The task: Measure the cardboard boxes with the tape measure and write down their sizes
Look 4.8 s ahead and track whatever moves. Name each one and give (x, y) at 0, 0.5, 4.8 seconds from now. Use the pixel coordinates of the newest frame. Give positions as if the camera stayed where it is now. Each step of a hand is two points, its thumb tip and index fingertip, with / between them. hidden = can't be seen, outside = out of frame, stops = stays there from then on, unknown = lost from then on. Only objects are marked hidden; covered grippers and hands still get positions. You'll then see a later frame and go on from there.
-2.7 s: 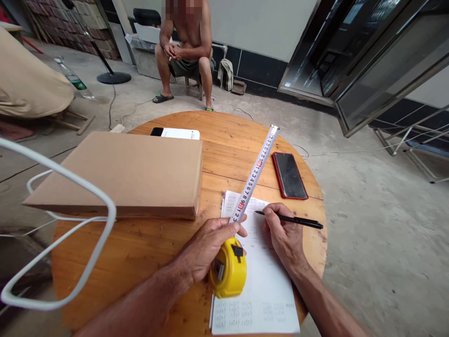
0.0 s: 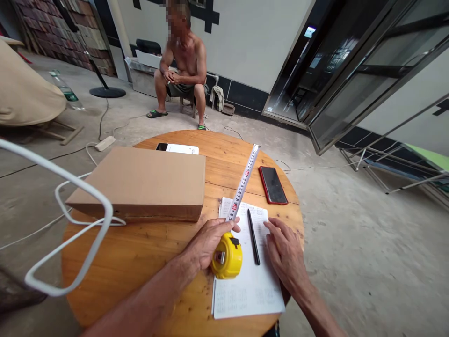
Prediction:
brown cardboard box: (144, 183) (144, 183) (111, 280)
right hand: (271, 238)/(264, 224) (264, 241)/(259, 228) (157, 334)/(160, 239)

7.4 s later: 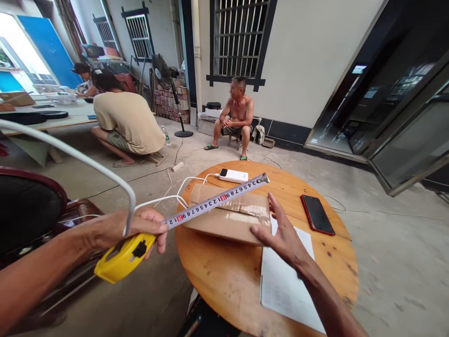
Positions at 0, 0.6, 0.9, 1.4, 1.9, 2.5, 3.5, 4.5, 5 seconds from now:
yellow tape measure: (125, 258) (155, 303) (179, 301) (200, 293) (206, 286) (208, 285) (192, 293) (231, 291) (252, 290)
black pen: (288, 244) (288, 244) (288, 244) (288, 244) (288, 244) (288, 244) (288, 244) (288, 244) (302, 250)
brown cardboard box: (228, 213) (227, 207) (229, 204) (230, 199) (231, 195) (232, 195) (226, 204) (227, 180) (227, 180)
left hand: (169, 225)/(162, 244) (177, 266)/(180, 292) (189, 265)/(197, 287) (207, 255)/(212, 273) (210, 249)/(215, 264) (211, 247)/(217, 263) (197, 262)/(206, 280) unknown
right hand: (254, 227)/(270, 194) (240, 208)/(238, 190) (243, 189)/(239, 181) (245, 173)/(249, 187) (245, 171)/(250, 183) (244, 173)/(248, 183) (241, 215)/(239, 192) (294, 213)/(287, 213) (301, 261)/(293, 260)

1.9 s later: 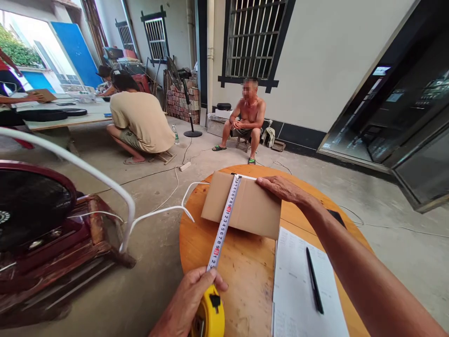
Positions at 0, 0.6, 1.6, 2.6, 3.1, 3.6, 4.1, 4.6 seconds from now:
yellow tape measure: (210, 314) (213, 312) (194, 323) (241, 329) (267, 332) (302, 300) (308, 286) (305, 283)
black pen: (314, 280) (314, 280) (314, 280) (314, 280) (327, 281) (421, 294) (376, 268) (353, 262)
brown cardboard box: (242, 205) (242, 204) (237, 215) (238, 187) stops
left hand: (217, 267)/(221, 285) (218, 265)/(224, 283) (202, 284)/(211, 305) unknown
right hand: (259, 179)/(263, 193) (258, 182)/(262, 193) (253, 230)/(252, 204) (317, 234)/(307, 232) (323, 290)/(312, 287) (388, 294)/(375, 278) (338, 258)/(335, 264) (323, 256)/(320, 258)

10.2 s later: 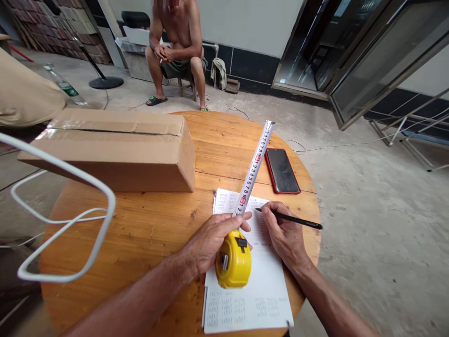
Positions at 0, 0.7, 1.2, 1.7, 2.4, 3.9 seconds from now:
yellow tape measure: (234, 259) (233, 260) (233, 259) (234, 260) (233, 260) (202, 242)
black pen: (289, 218) (286, 218) (292, 217) (287, 216) (288, 217) (265, 231)
left hand: (244, 216)/(249, 231) (245, 215)/(248, 229) (245, 216)/(249, 231) (245, 215)/(248, 229) (245, 216)/(248, 230) (222, 200)/(225, 210)
right hand: (266, 209)/(263, 215) (263, 210)/(260, 214) (267, 209)/(265, 214) (265, 208)/(261, 214) (265, 209)/(263, 215) (273, 222)/(258, 210)

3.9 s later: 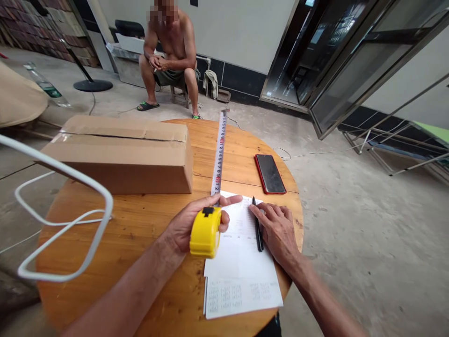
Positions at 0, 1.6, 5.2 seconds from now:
brown cardboard box: (121, 154) (139, 162) (133, 198)
right hand: (264, 218)/(250, 208) (132, 171)/(124, 120) (125, 245)/(78, 227)

